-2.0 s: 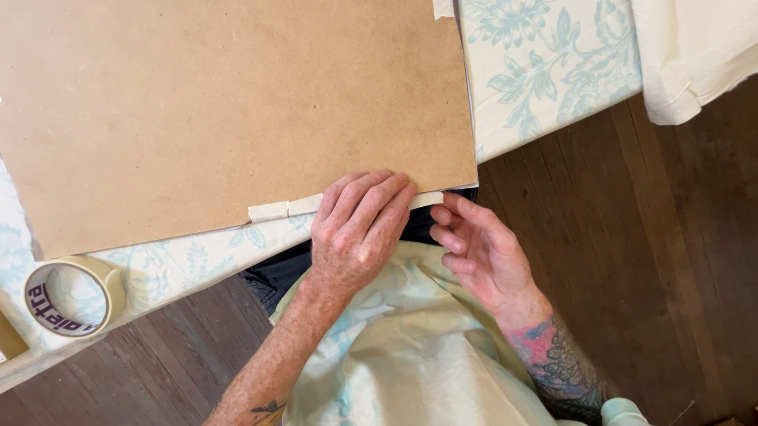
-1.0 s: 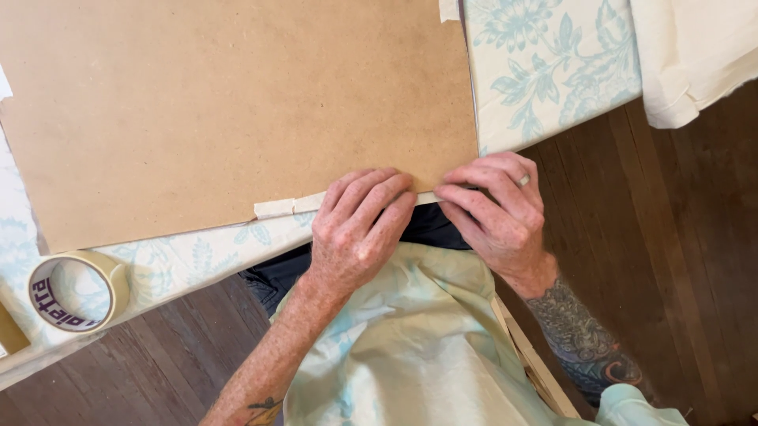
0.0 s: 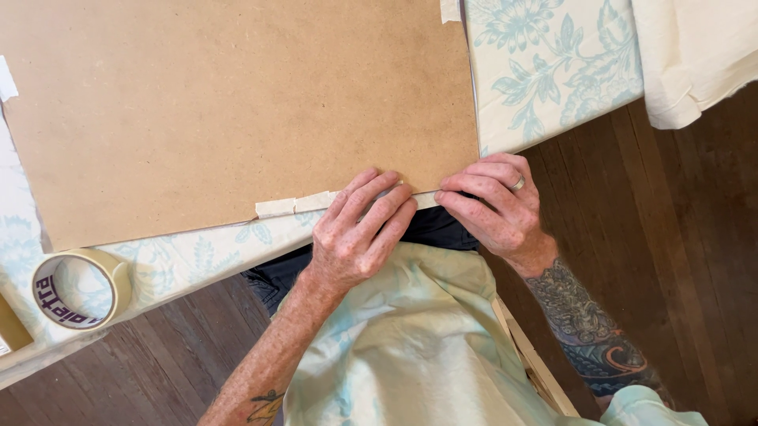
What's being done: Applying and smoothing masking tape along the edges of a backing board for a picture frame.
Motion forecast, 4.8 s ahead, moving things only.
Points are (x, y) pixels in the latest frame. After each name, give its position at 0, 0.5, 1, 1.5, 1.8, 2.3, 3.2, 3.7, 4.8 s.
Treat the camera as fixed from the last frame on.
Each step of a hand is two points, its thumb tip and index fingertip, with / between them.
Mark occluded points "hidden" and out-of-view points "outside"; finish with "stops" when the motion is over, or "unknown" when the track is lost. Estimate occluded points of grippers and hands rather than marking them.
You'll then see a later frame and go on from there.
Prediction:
brown backing board: (240, 101) (240, 101) (238, 102) (238, 104) (238, 104) (242, 104) (239, 106) (241, 105) (245, 116)
left hand: (412, 208)/(413, 205) (411, 207)/(414, 201) (409, 210)/(414, 204) (408, 209)/(414, 203) (408, 205)/(413, 203) (416, 211)/(406, 211) (410, 206)/(412, 206) (397, 192)/(408, 172) (403, 205)/(408, 204)
right hand: (439, 187)/(438, 195) (439, 187)/(437, 195) (439, 186)/(434, 194) (433, 186)/(433, 194) (435, 187)/(434, 191) (435, 186)/(435, 198) (426, 194)/(427, 205) (431, 200)/(425, 203) (421, 205)/(426, 218)

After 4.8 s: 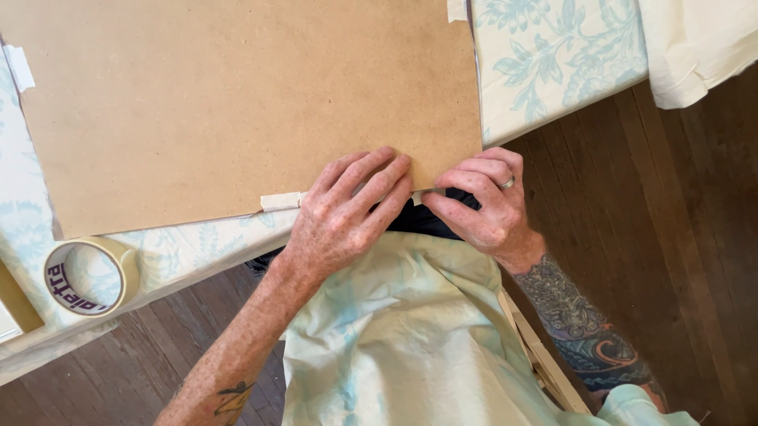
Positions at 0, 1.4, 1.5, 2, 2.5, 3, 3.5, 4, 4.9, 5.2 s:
left hand: (403, 182)/(409, 183) (412, 201)/(409, 191) (409, 198)/(410, 191) (405, 196)/(409, 195) (416, 201)/(409, 188) (413, 200)/(409, 188) (416, 198)/(414, 189) (407, 202)/(401, 188) (398, 188)/(411, 190) (391, 191)/(407, 191)

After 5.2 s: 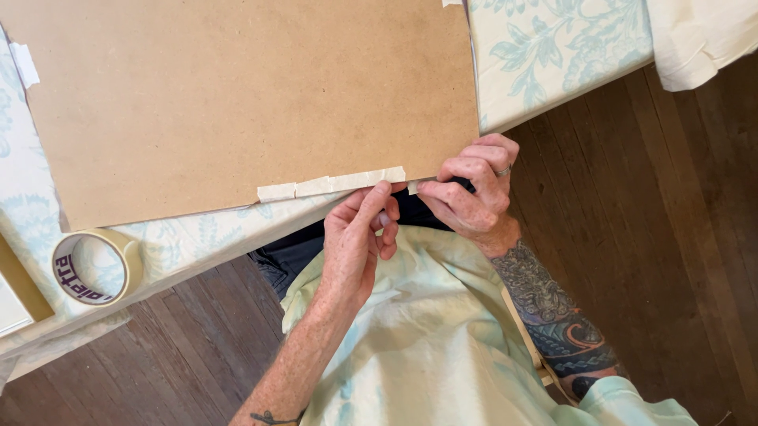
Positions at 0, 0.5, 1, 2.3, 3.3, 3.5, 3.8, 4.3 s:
left hand: (387, 183)/(403, 182) (385, 183)/(401, 183) (386, 180)/(403, 189) (393, 176)/(403, 187) (391, 176)/(404, 184) (390, 178)/(403, 186) (399, 200)/(405, 200) (408, 185)/(414, 188)
right hand: (416, 166)/(424, 190) (419, 163)/(426, 192) (421, 163)/(426, 192) (417, 169)/(424, 190) (436, 163)/(428, 170) (433, 160)/(436, 162) (429, 172)/(432, 181) (435, 170)/(435, 182)

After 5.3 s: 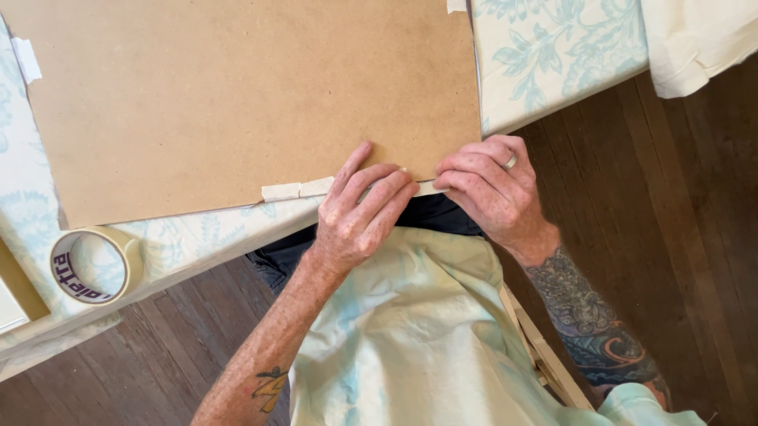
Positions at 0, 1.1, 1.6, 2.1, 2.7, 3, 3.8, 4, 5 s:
brown backing board: (249, 88) (239, 100) (241, 102) (241, 106) (248, 114) (250, 111) (248, 109) (247, 106) (256, 102)
short strip of masking tape: (429, 187) (422, 181) (421, 181) (423, 181) (428, 174) (428, 172) (434, 167) (434, 165) (424, 173)
left hand: (413, 185)/(416, 187) (404, 172)/(406, 166) (404, 184)/(407, 173) (411, 175)/(397, 185) (425, 181)/(405, 169) (423, 173)/(406, 163) (419, 161)/(395, 154) (426, 166)/(408, 155) (410, 193)/(392, 150)
right hand: (430, 172)/(435, 178) (431, 175)/(435, 177) (430, 173)/(435, 177) (430, 178)/(450, 176) (429, 183)/(455, 173) (435, 177)/(456, 168) (435, 167)/(467, 163) (449, 154)/(467, 150) (445, 179)/(461, 161)

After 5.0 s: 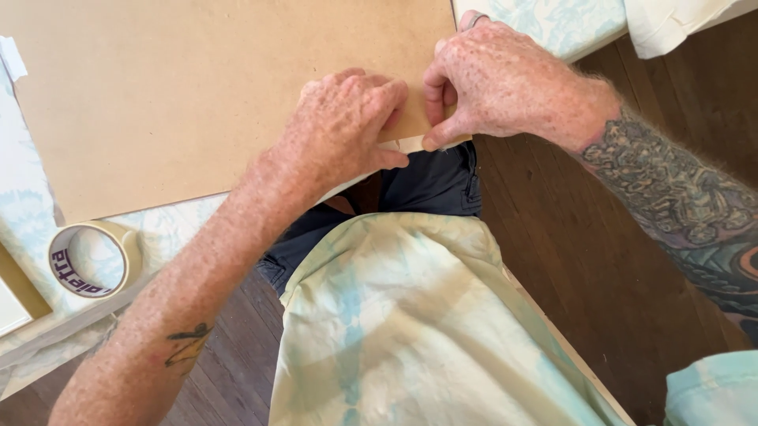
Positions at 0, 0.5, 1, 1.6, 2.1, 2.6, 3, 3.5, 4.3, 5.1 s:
brown backing board: (239, 80) (214, 19) outside hidden hidden hidden hidden hidden outside outside
roll of masking tape: (94, 259) (94, 259) (94, 259) (94, 259) (94, 259) (94, 259) (94, 259) (94, 259) (94, 259) (70, 266)
short strip of masking tape: (413, 144) (419, 141) (443, 44) hidden hidden hidden hidden hidden (451, 77) (451, 77)
left hand: (401, 166)/(380, 123) (377, 136)/(390, 134) (375, 50)/(395, 38) unknown
right hand: (435, 149)/(449, 128) (438, 172)/(430, 121) (468, 54)/(466, 47) unknown

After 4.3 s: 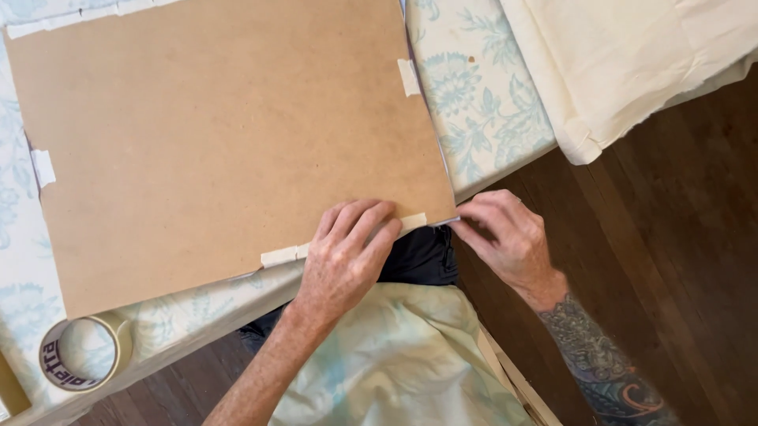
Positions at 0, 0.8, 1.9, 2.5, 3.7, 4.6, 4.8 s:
brown backing board: (227, 128) (299, 97) (222, 114) (204, 109) (219, 153) (215, 162) (216, 163)
roll of masking tape: (85, 351) (57, 364) (31, 359) stops
short strip of masking tape: (413, 221) (413, 221) (413, 221) (413, 221) (374, 196) (369, 200) (367, 201)
left hand: (392, 224)/(397, 224) (175, 304)/(114, 270) (64, 327)/(58, 331) (27, 305)/outside (357, 204)/(360, 201) (358, 199)/(355, 206) (356, 203)/(359, 198)
right hand: (456, 217)/(456, 205) (503, 184)/(492, 163) (498, 201)/(493, 163) (447, 193)/(434, 176) (405, 188)/(404, 187) (390, 202)/(398, 185) (394, 194)/(401, 192)

